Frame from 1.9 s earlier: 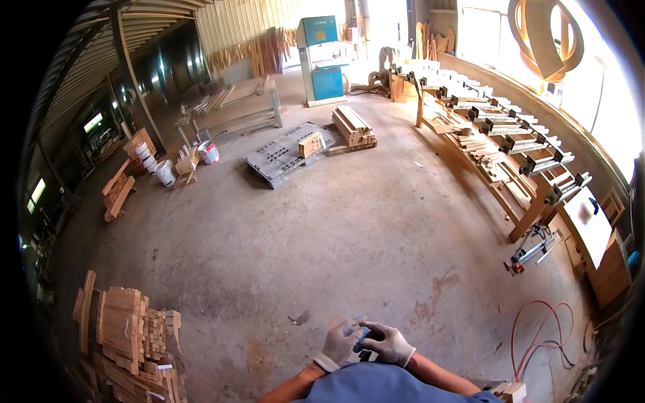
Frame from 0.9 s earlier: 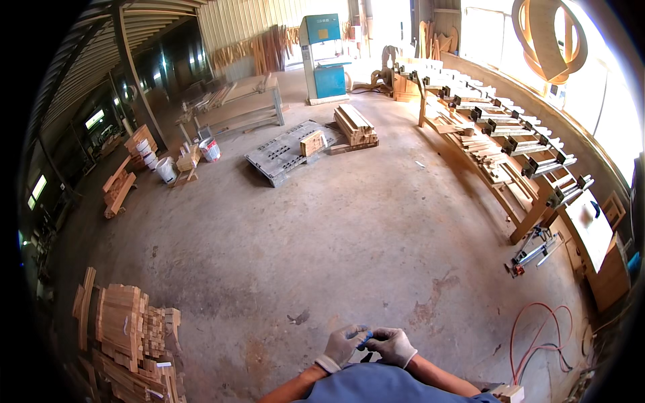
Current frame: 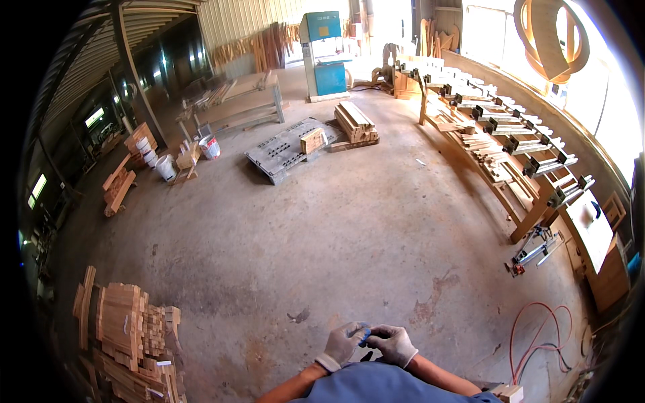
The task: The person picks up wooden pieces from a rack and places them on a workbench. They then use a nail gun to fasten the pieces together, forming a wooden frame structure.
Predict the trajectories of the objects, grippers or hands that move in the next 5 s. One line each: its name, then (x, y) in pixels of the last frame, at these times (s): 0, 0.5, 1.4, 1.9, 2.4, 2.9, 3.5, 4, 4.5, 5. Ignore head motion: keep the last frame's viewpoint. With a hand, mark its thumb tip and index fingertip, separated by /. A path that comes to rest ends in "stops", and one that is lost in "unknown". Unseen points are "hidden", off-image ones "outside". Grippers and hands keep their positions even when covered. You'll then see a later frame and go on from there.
left hand: (366, 330)/(367, 327) (366, 332)/(368, 329) (366, 334)/(368, 332) (367, 335)/(371, 332) (370, 333)/(375, 329) (368, 337)/(373, 333) (373, 341)/(378, 340) (387, 331)/(392, 329) (373, 294)/(376, 300) (399, 227)/(401, 231)
right hand: (367, 338)/(364, 336) (368, 340)/(365, 336) (367, 342)/(365, 340) (371, 342)/(370, 338) (373, 341)/(372, 338) (374, 343)/(372, 340) (380, 348)/(377, 346) (406, 341)/(404, 337) (415, 298)/(413, 301) (454, 318)/(454, 322)

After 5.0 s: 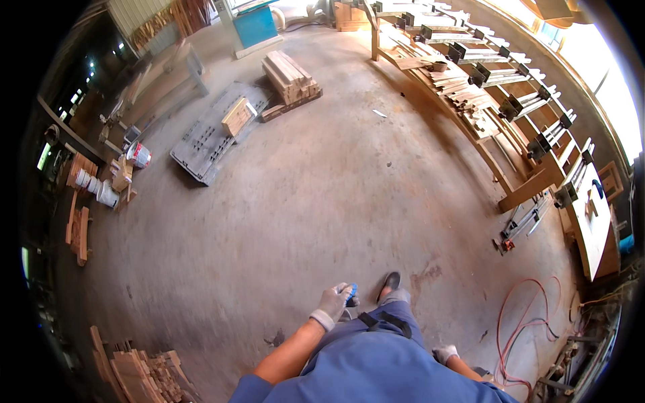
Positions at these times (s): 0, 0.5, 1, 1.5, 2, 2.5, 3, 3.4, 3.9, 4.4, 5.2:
wooden T-handle clamp wrench: (370, 16) (370, 16) (370, 16) (370, 16) (370, 16) (370, 16) (370, 16) (370, 16) (369, 19) (368, 15) outside
left hand: (352, 285)/(355, 290) (323, 266)/(326, 270) (333, 215)/(332, 222) (320, 122)/(320, 123) (324, 136)/(323, 141) (325, 95)/(324, 98) (344, 37)/(345, 38) (364, 6)/(362, 2) (369, 10)/(366, 12) (367, 16)/(364, 19) (375, 38)/(381, 41)
right hand: (431, 350)/(431, 354) (443, 223)/(444, 226) (433, 182)/(436, 187) (412, 143)/(414, 149) (391, 82)/(393, 86) (381, 69)/(382, 73) (378, 51)/(379, 54) (371, 40)/(382, 42) (370, 41)/(379, 45) (373, 39)/(378, 44) (363, 4)/(367, 8)

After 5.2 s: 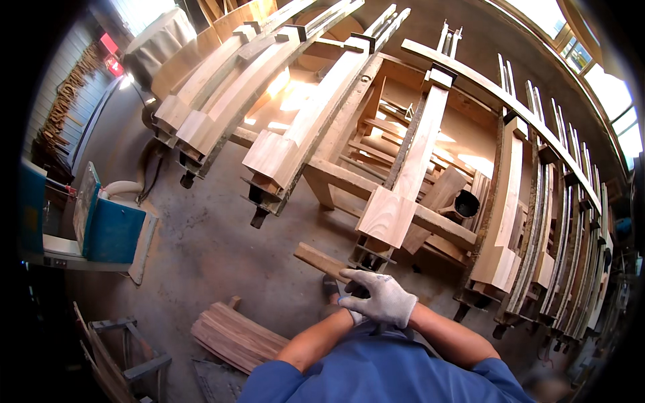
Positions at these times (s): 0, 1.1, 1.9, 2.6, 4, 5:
wooden T-handle clamp wrench: (333, 267) (360, 277) (365, 281) (285, 274) (218, 221) (207, 219)
left hand: (387, 297)/(397, 290) (331, 274)/(334, 259) (340, 271)/(352, 270) (273, 257)/(276, 254) (257, 221)/(278, 229) (295, 242)/(291, 231)
right hand: (344, 303)/(346, 273) (435, 272)/(440, 256) (412, 285)/(414, 272) (339, 310)/(339, 280) (246, 242)/(249, 231) (231, 229)/(227, 218)

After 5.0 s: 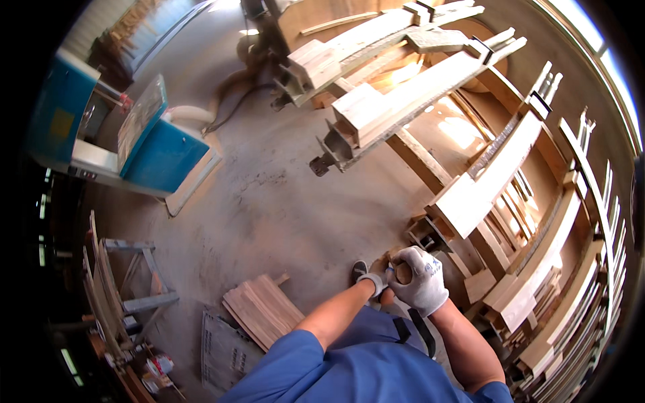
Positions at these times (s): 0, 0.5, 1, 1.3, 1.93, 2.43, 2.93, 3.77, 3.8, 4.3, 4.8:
wooden T-handle clamp wrench: (393, 270) (386, 259) (395, 267) (405, 272) (394, 257) (393, 268) (390, 255) (387, 250) (390, 254) (406, 268) (394, 255)
left hand: (405, 271)/(401, 255) (406, 281)/(403, 264) (414, 284)/(404, 244) (416, 273)/(418, 251) (384, 221)/(383, 214) (364, 212)/(358, 211) (401, 302)/(406, 297) (396, 281)/(402, 275) (401, 291)/(407, 283) (379, 236)/(381, 231) (388, 247)/(390, 245)
right hand: (392, 271)/(398, 262) (377, 247)/(381, 238) (383, 280)/(403, 239) (424, 201)/(441, 179) (420, 196)/(430, 195) (423, 201)/(433, 199) (428, 199)/(438, 200) (432, 196)/(441, 198) stops

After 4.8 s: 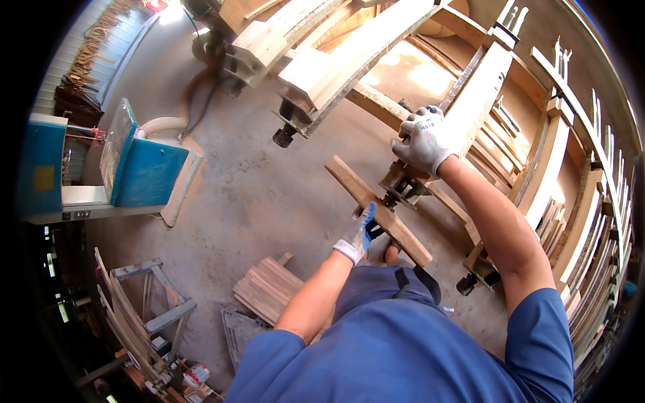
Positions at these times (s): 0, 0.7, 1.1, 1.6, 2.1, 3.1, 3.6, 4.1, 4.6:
wooden T-handle clamp wrench: (379, 211) (289, 203) (284, 155) (281, 150) (279, 148) (293, 147) (286, 142) (279, 136) (282, 135)
left hand: (369, 203)/(374, 201) (290, 197)/(277, 194) (289, 150)/(280, 145) (285, 149)/(282, 146) (279, 146)/(277, 143) (342, 91)/(341, 59) (340, 91)/(339, 58) (339, 94)/(341, 62) (345, 95)/(350, 69)
right hand: (399, 140)/(410, 141) (395, 140)/(405, 139) (407, 145)/(412, 135) (307, 197)/(324, 181) (320, 188)/(327, 177) (325, 188)/(331, 177) (278, 156)/(306, 146) (267, 150)/(299, 137) (292, 134)/(301, 138)

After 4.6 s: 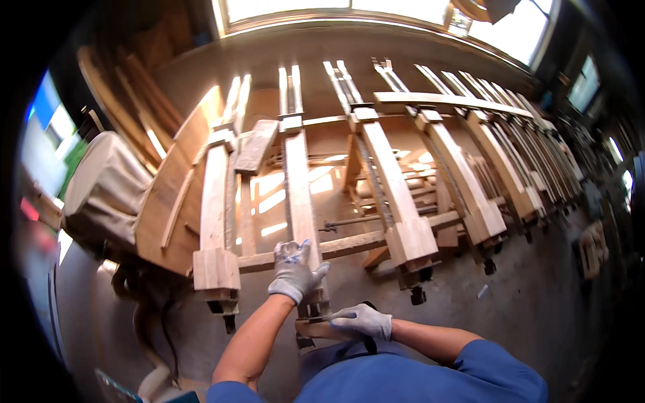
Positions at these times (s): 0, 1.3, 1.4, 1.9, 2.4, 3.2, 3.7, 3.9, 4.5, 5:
wooden T-handle clamp wrench: (322, 329) (314, 320) (315, 331) (326, 315) (325, 320) (320, 325) (306, 330) (333, 327) (327, 327) (333, 324)
right hand: (334, 323)/(332, 319) (300, 327)/(310, 316) (283, 329)/(294, 319) (265, 336)/(269, 318) (335, 328)/(327, 325) (324, 328)/(314, 326) (321, 325)/(323, 320) (267, 337)/(271, 328) (366, 310)/(352, 309) (279, 343)/(283, 339)

